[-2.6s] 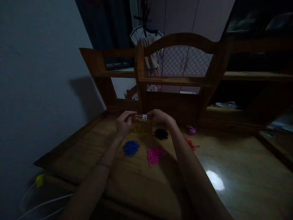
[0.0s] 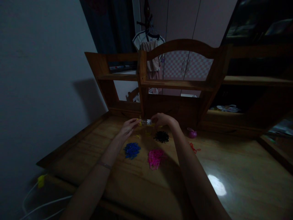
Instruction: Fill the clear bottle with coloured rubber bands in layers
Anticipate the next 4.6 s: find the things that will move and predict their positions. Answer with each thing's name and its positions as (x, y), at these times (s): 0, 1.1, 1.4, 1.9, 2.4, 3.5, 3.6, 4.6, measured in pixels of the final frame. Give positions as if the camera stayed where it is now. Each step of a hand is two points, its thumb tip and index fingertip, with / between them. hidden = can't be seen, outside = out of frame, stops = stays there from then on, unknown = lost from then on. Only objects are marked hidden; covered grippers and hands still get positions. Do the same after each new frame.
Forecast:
clear bottle with white label: (151, 123) (150, 122) (149, 120) (149, 120) (149, 121) (149, 121) (151, 117) (153, 116)
bunch of yellow rubber bands: (140, 122) (140, 122) (139, 119) (140, 121) (142, 122) (144, 121) (147, 116) (156, 122)
left hand: (140, 121)/(141, 121) (141, 122)/(139, 121) (138, 118)/(138, 117) (140, 119)/(137, 117) (141, 120)/(139, 117) (137, 117)/(136, 116) (137, 118)/(137, 118) (141, 136)/(140, 134)
right hand: (156, 129)/(151, 122) (155, 126)/(148, 121) (153, 125)/(147, 118) (152, 126)/(146, 118) (154, 126)/(148, 120) (152, 127)/(148, 120) (152, 124)/(151, 117) (155, 123)/(154, 115)

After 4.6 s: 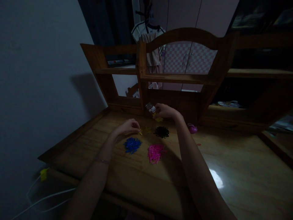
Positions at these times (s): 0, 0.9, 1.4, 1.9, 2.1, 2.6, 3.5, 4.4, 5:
clear bottle with white label: (153, 111) (152, 113) (150, 116) (150, 118) (150, 117) (150, 117) (153, 114) stops
left hand: (141, 131)/(140, 129) (140, 131)/(142, 131) (138, 115)/(137, 114) (141, 116)/(140, 114) (141, 116)/(139, 114) (140, 115)/(140, 114) (140, 133)/(143, 126) (143, 135)/(143, 134) (142, 130)/(142, 131)
right hand: (155, 118)/(154, 110) (154, 120)/(153, 112) (156, 122)/(152, 115) (155, 123)/(149, 117) (155, 122)/(149, 116) (154, 122)/(148, 116) (157, 119)/(154, 112) stops

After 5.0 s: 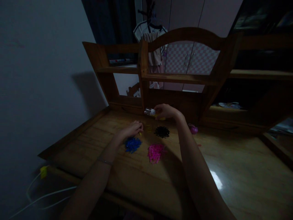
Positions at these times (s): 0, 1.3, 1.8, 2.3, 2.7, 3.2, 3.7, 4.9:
left hand: (142, 130)/(142, 131) (148, 128)/(149, 124) (143, 132)/(150, 128) (148, 131)/(153, 132) (147, 130)/(150, 129) (142, 117)/(140, 115) (143, 119)/(141, 117) (142, 116)/(141, 115)
right hand: (157, 119)/(154, 112) (157, 119)/(154, 111) (157, 119)/(154, 111) (157, 120)/(153, 112) (157, 120)/(153, 112) (156, 122)/(151, 116) stops

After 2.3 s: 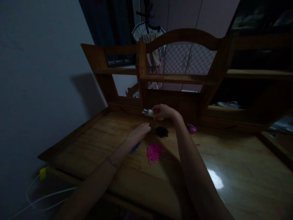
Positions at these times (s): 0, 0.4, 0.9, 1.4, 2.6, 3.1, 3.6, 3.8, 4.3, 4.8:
left hand: (148, 131)/(152, 132) (147, 130)/(149, 129) (141, 118)/(139, 116) (142, 119)/(140, 117) (141, 117)/(140, 116) (142, 116)/(140, 114) (142, 115)/(142, 113) (142, 115)/(142, 113) (136, 115)/(139, 116) (155, 134)/(156, 132)
right hand: (156, 120)/(152, 112) (156, 120)/(152, 112) (155, 122)/(150, 116) (155, 123)/(149, 118) (154, 122)/(149, 116) (153, 123)/(148, 117) (154, 123)/(148, 117) (153, 123)/(148, 117) (154, 118)/(152, 111) (154, 115)/(154, 108)

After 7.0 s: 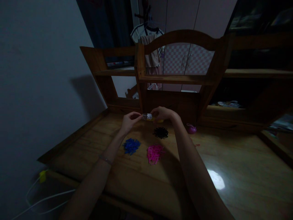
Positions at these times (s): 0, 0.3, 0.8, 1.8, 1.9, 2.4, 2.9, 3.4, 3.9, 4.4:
clear bottle with white label: (152, 117) (151, 118) (150, 115) (154, 99) (154, 100) (153, 102) (149, 112) (149, 101) (145, 110) (145, 104)
bunch of yellow rubber bands: (159, 120) hidden hidden (153, 109) (153, 109) (154, 112) (148, 120) (147, 106) (145, 118) (147, 112)
left hand: (143, 117)/(141, 116) (144, 118)/(143, 117) (138, 113)/(140, 111) (137, 115)/(140, 115) (138, 115)/(140, 116) (138, 116)/(141, 115) (139, 117)/(142, 116) stops
right hand: (155, 123)/(150, 116) (155, 124)/(150, 118) (153, 120)/(150, 114) (151, 104)/(153, 97) (151, 104)/(153, 98) (151, 107)/(156, 102) (147, 116)/(148, 110) (146, 110)/(148, 103) (143, 116)/(143, 107) (145, 110)/(147, 102)

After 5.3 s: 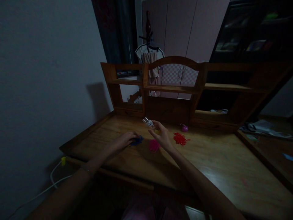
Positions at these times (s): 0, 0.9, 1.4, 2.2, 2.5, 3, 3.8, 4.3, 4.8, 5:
clear bottle with white label: (151, 125) (145, 137) stops
bunch of yellow rubber bands: (155, 131) (150, 139) (149, 137) (150, 139) stops
left hand: (136, 141)/(142, 139) (135, 136)/(135, 134) (136, 135)/(137, 133) (135, 137)/(137, 135) (134, 136)/(137, 135) (134, 136)/(135, 135) (137, 134)/(134, 132) (136, 133)/(135, 132) (132, 135)/(137, 133) (132, 138)/(138, 133)
right hand: (152, 130)/(152, 122) (151, 140)/(146, 135) (148, 140)/(145, 134) (147, 142)/(145, 135) stops

